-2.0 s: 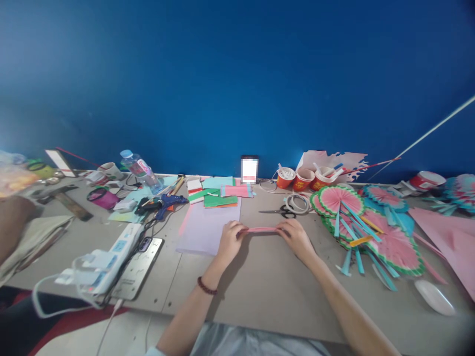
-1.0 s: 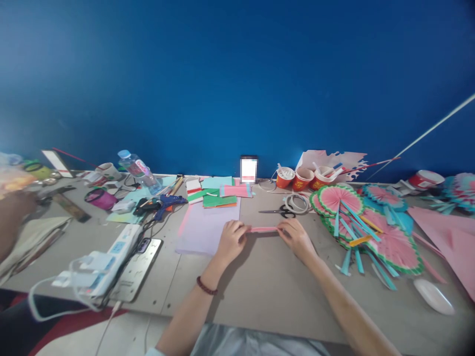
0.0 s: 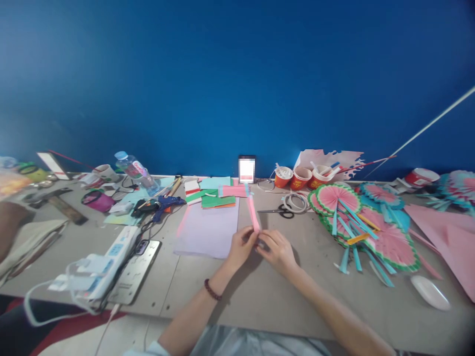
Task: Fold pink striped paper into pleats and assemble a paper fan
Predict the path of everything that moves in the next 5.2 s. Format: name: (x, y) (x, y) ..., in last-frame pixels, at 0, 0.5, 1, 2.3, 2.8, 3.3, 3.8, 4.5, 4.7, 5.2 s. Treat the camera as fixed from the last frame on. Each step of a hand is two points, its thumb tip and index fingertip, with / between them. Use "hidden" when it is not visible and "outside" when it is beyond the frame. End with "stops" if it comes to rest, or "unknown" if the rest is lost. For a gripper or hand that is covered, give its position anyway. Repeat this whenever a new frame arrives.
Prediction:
pink pleated paper with blue ends: (254, 217) (263, 220) (262, 228) (260, 230) (260, 228) (259, 227) (261, 230) (264, 230) stops
left hand: (258, 232)/(261, 233) (248, 231)/(252, 228) (248, 232)/(253, 229) (245, 230)/(248, 233) (246, 231)/(248, 231) (244, 229)/(246, 230) (248, 232)/(251, 237) (264, 232)/(264, 232) stops
right hand: (259, 243)/(256, 238) (274, 231)/(268, 219) (277, 228)/(270, 226) (274, 224)/(272, 227) (274, 224)/(272, 227) (273, 225)/(271, 225) (276, 224)/(274, 227) (272, 228)/(267, 230) (272, 229)/(267, 229) (267, 232)/(266, 228)

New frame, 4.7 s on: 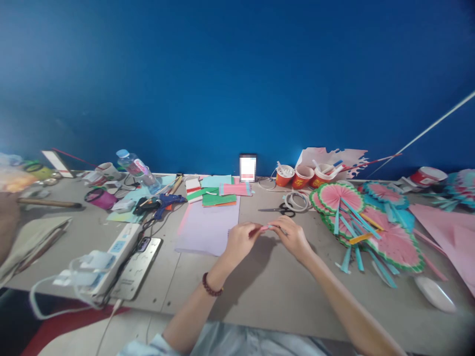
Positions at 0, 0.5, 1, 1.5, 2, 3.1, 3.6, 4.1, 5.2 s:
pink pleated paper with blue ends: (265, 227) (265, 230) (264, 230) (262, 233) (261, 235) (259, 237) (259, 235) (259, 234) (262, 231)
left hand: (263, 230)/(264, 231) (263, 232)/(265, 232) (260, 234)/(263, 231) (255, 236)/(259, 237) (259, 237)/(260, 238) (262, 238)/(261, 237) (255, 235)/(256, 236) (251, 230)/(250, 219) (247, 231)/(249, 233)
right hand: (272, 227)/(267, 227) (267, 230)/(266, 227) (271, 228)/(268, 231) (268, 232)/(266, 233) (266, 232)/(265, 235) (264, 235)/(266, 240) (266, 235)/(267, 240) (266, 234)/(266, 239) (274, 232)/(272, 228)

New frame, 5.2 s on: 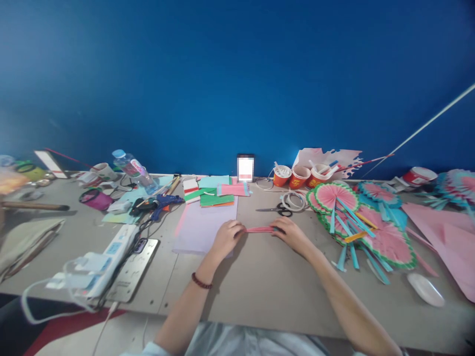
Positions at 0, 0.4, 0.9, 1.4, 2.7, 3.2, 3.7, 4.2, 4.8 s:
pink pleated paper with blue ends: (259, 230) (259, 230) (258, 230) (256, 228) (258, 246) (257, 245) (256, 243) (258, 244) (259, 246)
pink pleated paper with blue ends: (232, 190) (232, 190) (232, 190) (232, 190) (232, 190) (229, 191) (245, 202) (264, 223) (264, 228)
left hand: (245, 231)/(246, 232) (244, 231)/(245, 230) (241, 229)/(243, 232) (245, 234)/(243, 220) (259, 243)/(258, 232) (259, 249)/(261, 230) (247, 233)/(250, 222) (256, 245)/(256, 228) (256, 245)/(257, 229)
right hand: (271, 231)/(269, 228) (276, 229)/(273, 228) (276, 228)/(273, 230) (275, 233)/(272, 219) (255, 208)/(249, 205) (232, 192)/(228, 186) (251, 205)/(246, 203) (269, 229)/(267, 222) (264, 234)/(262, 227)

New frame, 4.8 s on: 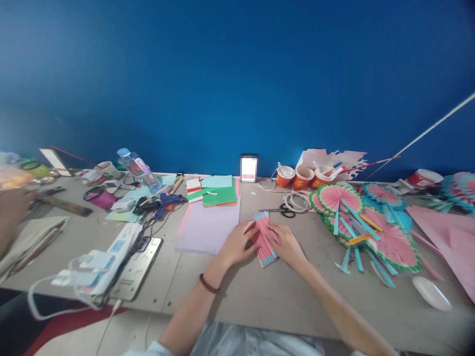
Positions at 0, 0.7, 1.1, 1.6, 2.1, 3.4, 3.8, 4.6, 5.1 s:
left hand: (260, 245)/(261, 229) (260, 245)/(262, 229) (262, 246)/(263, 226) (262, 246)/(263, 227) (263, 246)/(261, 227) (250, 231)/(253, 234) (253, 238)/(255, 239) (262, 252)/(260, 245) (267, 269)/(266, 245)
right hand: (268, 234)/(266, 227) (272, 237)/(267, 229) (270, 240)/(265, 230) (276, 250)/(268, 235) (276, 259)/(274, 253) (284, 249)/(281, 250) (289, 244)/(283, 245) (278, 240)/(271, 235) (274, 239)/(270, 226)

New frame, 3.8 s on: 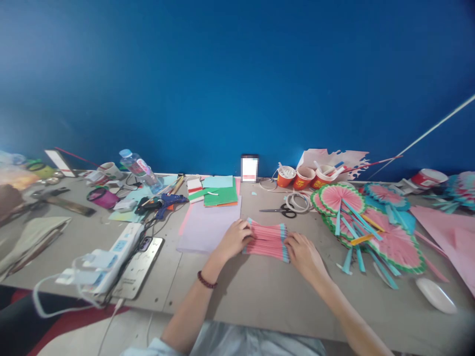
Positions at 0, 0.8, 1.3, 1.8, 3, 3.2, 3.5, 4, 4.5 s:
pink pleated paper with blue ends: (266, 248) (265, 252) (267, 254) (266, 254) (267, 242) (265, 240) stops
pink pleated paper with blue ends: (267, 231) (265, 231) (268, 232) (270, 230) (279, 225) (280, 224) (277, 222) (271, 223) (263, 217)
left hand: (254, 238)/(256, 239) (263, 252)/(260, 245) (267, 270)/(266, 245) (259, 247)/(265, 248) (254, 241)/(264, 230) (261, 249)/(267, 231) (268, 243)/(262, 219) (262, 214)/(270, 221) (256, 217)/(261, 211)
right hand: (289, 245)/(284, 245) (279, 240)/(271, 235) (274, 240)/(271, 226) (278, 234)/(274, 229) (283, 227)/(277, 222) (283, 227)/(278, 221) (284, 230)/(276, 220) (277, 234)/(271, 228) (291, 216)/(287, 214)

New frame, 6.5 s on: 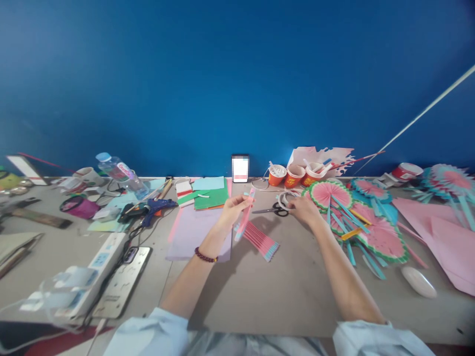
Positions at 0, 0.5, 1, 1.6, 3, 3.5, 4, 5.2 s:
pink pleated paper with blue ends: (246, 214) (246, 211) (237, 206) (241, 205) (255, 207) (253, 206) (258, 206) (244, 208)
white tape roll: (286, 201) (261, 199) (257, 198) (264, 199) (269, 194) (271, 195) (272, 195) (268, 206)
left hand: (254, 200)/(252, 206) (255, 202)/(253, 206) (240, 192)/(239, 198) (247, 195)/(245, 202) (259, 205)/(262, 205) (257, 202)/(261, 205) (260, 208)/(264, 206) (250, 197)/(248, 198)
right hand: (289, 211)/(289, 211) (271, 209)/(269, 207) (265, 213)/(260, 209) (265, 213)/(263, 206) (264, 210)/(258, 198) (266, 208)/(261, 196) (268, 206)/(264, 194) (266, 204)/(266, 206)

